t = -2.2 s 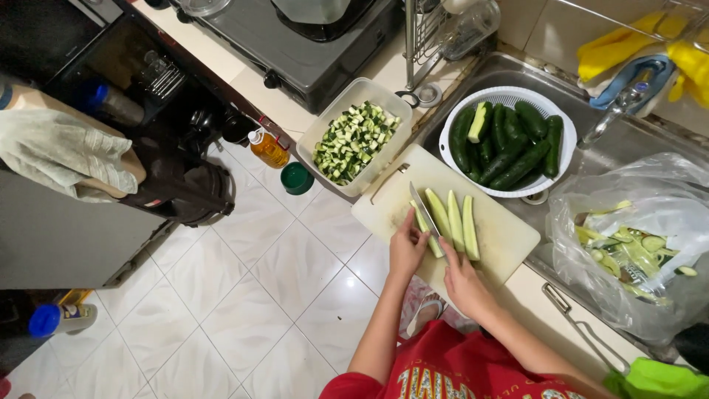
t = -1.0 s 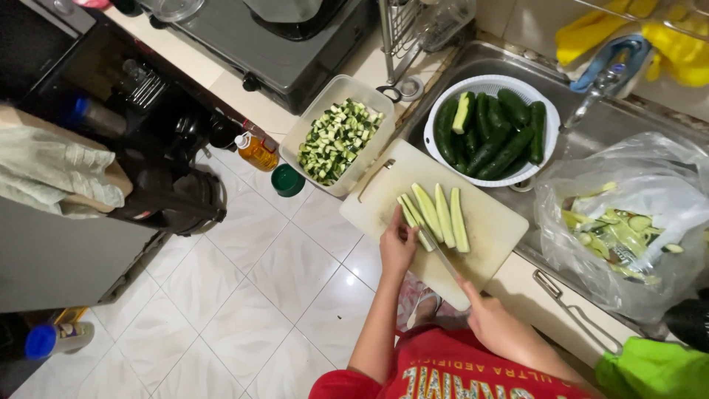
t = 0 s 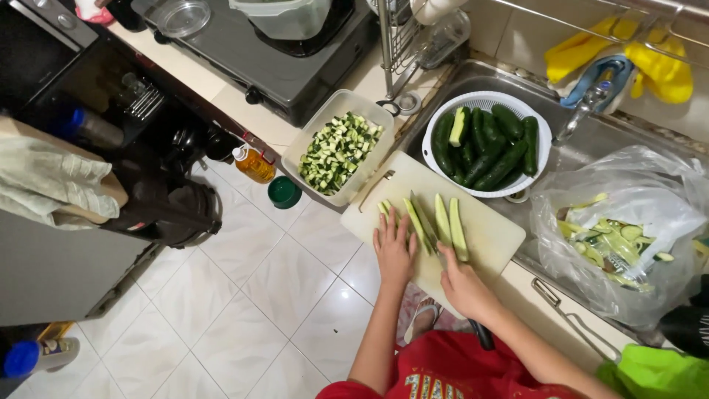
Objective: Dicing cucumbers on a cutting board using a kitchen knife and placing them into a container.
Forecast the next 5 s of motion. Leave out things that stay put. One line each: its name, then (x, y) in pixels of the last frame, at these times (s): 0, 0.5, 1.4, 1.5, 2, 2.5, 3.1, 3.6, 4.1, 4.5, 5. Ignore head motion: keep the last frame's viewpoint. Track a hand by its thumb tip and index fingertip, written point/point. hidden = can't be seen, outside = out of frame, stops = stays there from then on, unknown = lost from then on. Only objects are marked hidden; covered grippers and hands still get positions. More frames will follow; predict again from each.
kitchen knife with black handle: (433, 244) (434, 241) (419, 226) (418, 225) (415, 225) (413, 220) (434, 253) (514, 270) (487, 263) (502, 255) (488, 243)
bunch of cucumber strips: (428, 226) (425, 226) (423, 226) (423, 226) (422, 224) (419, 222) (424, 224) (440, 225) (444, 227) stops
left hand: (415, 235)/(408, 217) (424, 234)/(418, 216) (413, 232)/(405, 209) (414, 231)/(405, 210) (413, 230)/(403, 209) (413, 229)/(403, 210) (416, 229)/(404, 209) (435, 233)/(431, 210) (462, 234)/(431, 202) (453, 240)/(450, 206) (459, 246)/(441, 207)
right hand: (446, 276)/(437, 249) (447, 274)/(439, 250) (435, 266)/(424, 243) (435, 265)/(426, 243) (435, 265)/(423, 241) (429, 257)/(418, 233) (454, 297)/(443, 267) (525, 307)/(522, 276) (493, 297)/(495, 267) (507, 292)/(510, 262) (496, 278)/(492, 252)

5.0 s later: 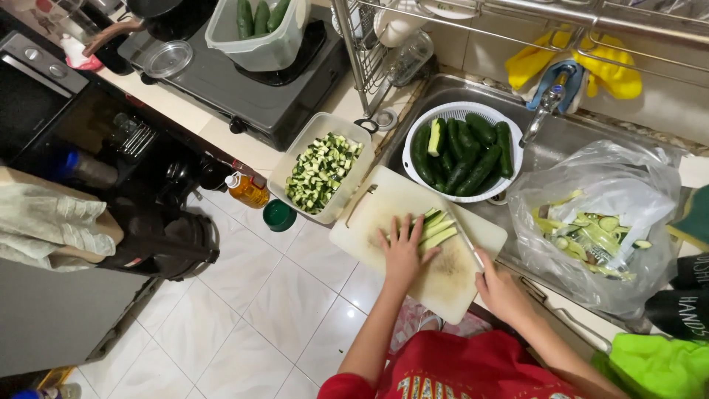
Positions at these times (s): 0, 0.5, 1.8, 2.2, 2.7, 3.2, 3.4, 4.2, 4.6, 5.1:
kitchen knife with black handle: (469, 244) (459, 237) (442, 226) (444, 228) (437, 221) (436, 220) (461, 239) (494, 236) (619, 224) (597, 253)
bunch of cucumber strips: (430, 231) (423, 229) (415, 229) (413, 230) (413, 231) (408, 228) (401, 226) (389, 232) stops
left hand: (442, 250)/(422, 214) (436, 242)/(417, 210) (440, 237)/(419, 212) (438, 236)/(418, 213) (437, 235)/(419, 212) (432, 233)/(416, 209) (428, 235)/(413, 206) (431, 222)/(445, 217) (442, 224)/(441, 223) (592, 235)/(593, 234)
right hand: (479, 277)/(474, 252) (469, 272)/(466, 243) (459, 268)/(451, 234) (461, 268)/(452, 234) (457, 268)/(448, 229) (453, 261)/(445, 220) (474, 273)/(467, 232) (508, 285)/(514, 265) (610, 266)/(619, 261) (596, 296)/(607, 274)

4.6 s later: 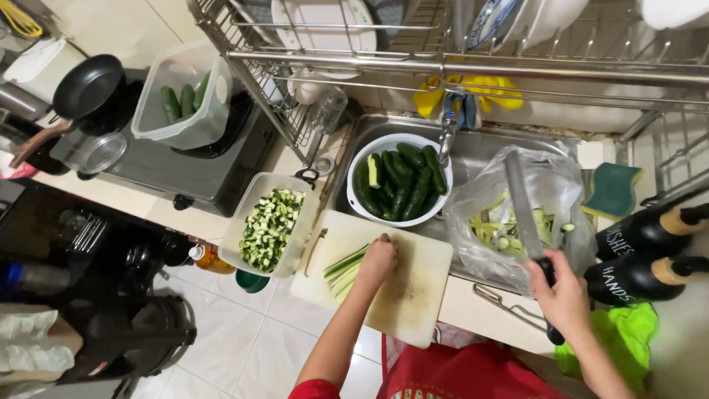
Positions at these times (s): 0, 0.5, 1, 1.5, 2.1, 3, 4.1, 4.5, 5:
kitchen knife with black handle: (528, 225) (522, 254) (539, 237) (433, 269) (427, 260) (364, 266) (360, 266) (356, 260) (353, 265)
bunch of cucumber strips: (348, 272) (348, 272) (348, 272) (360, 266) (369, 263) stops
left hand: (393, 256)/(392, 254) (516, 238)/(517, 237) (480, 209)/(478, 185) (370, 280)/(350, 247) (371, 277)/(356, 254) (362, 275)/(346, 257) (360, 277)/(342, 258) stops
right hand: (531, 265)/(539, 257) (532, 294)/(535, 272) (546, 284)/(551, 266) (453, 304)/(458, 295) (439, 295)/(438, 264) (386, 301)/(376, 276) (381, 299)/(372, 274) (376, 290)/(367, 268) (377, 301)/(367, 275)

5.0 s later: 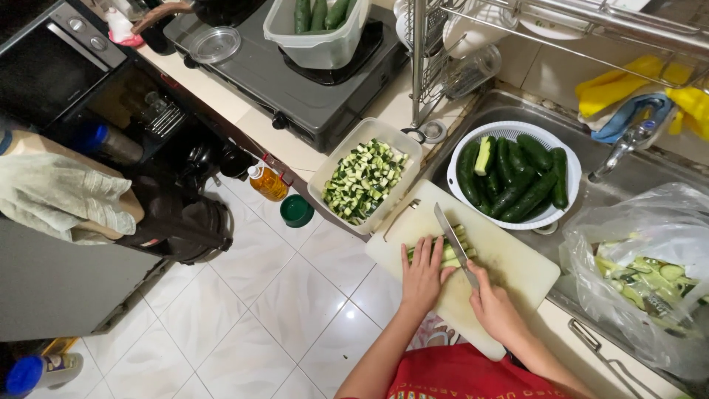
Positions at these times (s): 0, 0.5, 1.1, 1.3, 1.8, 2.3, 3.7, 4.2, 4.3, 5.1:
kitchen knife with black handle: (458, 247) (449, 242) (451, 249) (445, 247) (446, 248) (439, 248) stops
left hand: (455, 266)/(440, 237) (454, 264)/(438, 237) (452, 268)/(433, 239) (450, 267)/(433, 240) (450, 272)/(428, 241) (444, 268)/(428, 242) (439, 269)/(421, 243) (435, 270)/(419, 245) (434, 269)/(420, 245) (430, 271)/(412, 246)
right hand: (474, 294)/(469, 263) (466, 285)/(461, 256) (469, 295)/(464, 266) (464, 291)/(458, 261) (468, 293)/(462, 263) (457, 285)/(451, 259) (457, 289)/(450, 259) (456, 294)/(450, 265) (455, 295)/(448, 266) (456, 289)/(451, 259)

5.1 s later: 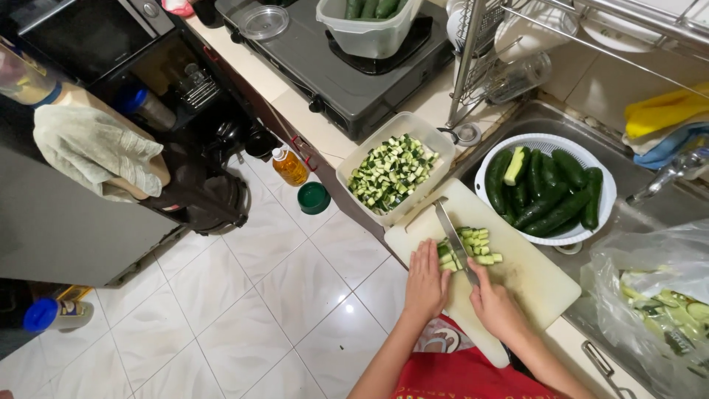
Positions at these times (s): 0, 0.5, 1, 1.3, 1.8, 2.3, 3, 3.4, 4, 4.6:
kitchen knife with black handle: (458, 246) (449, 253) (449, 251) (450, 252) (444, 253) (443, 248) (449, 258) (455, 267) (483, 295) (488, 314)
left hand: (450, 268)/(435, 241) (447, 269)/(438, 245) (449, 270)/(438, 245) (445, 273)/(432, 245) (447, 271)/(437, 249) (447, 268)/(437, 248) (441, 271)/(434, 259) (443, 282)/(442, 272) (460, 292)/(459, 283) (462, 293)/(459, 286)
right hand: (474, 289)/(472, 260) (468, 299)/(463, 270) (466, 285)/(459, 258) (469, 292)/(463, 262) (464, 300)/(459, 268) (459, 297)/(456, 265) (467, 295)/(458, 268) (474, 307)/(468, 275) (513, 344)/(501, 308) (523, 366)/(506, 328)

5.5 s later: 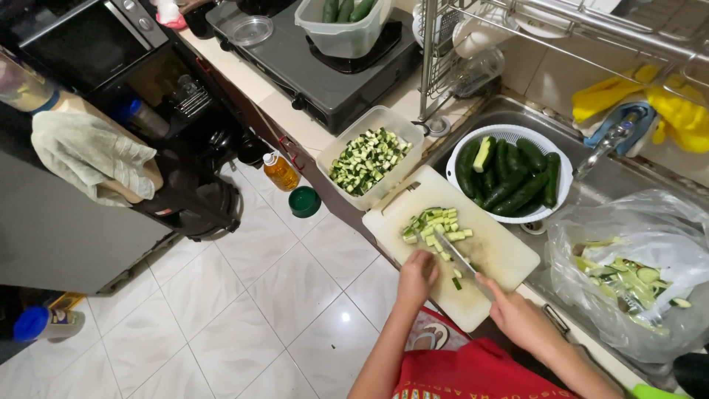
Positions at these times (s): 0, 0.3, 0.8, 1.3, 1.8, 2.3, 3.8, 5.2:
kitchen knife with black handle: (465, 266) (460, 272) (462, 276) (455, 269) (450, 269) (446, 266) (452, 264) (433, 269)
left hand: (435, 266)/(434, 257) (401, 248)/(406, 239) (406, 249)/(413, 233) (421, 253)/(418, 242) (431, 259)/(425, 247) (427, 254)/(426, 249) (429, 261)/(423, 242) (415, 260)/(414, 256)
right hand: (494, 308)/(479, 277) (484, 312)/(475, 280) (487, 316)/(476, 287) (483, 307)/(470, 279) (479, 309)/(466, 279) (485, 313)/(463, 279) (474, 304)/(466, 274) (463, 318)/(449, 283)

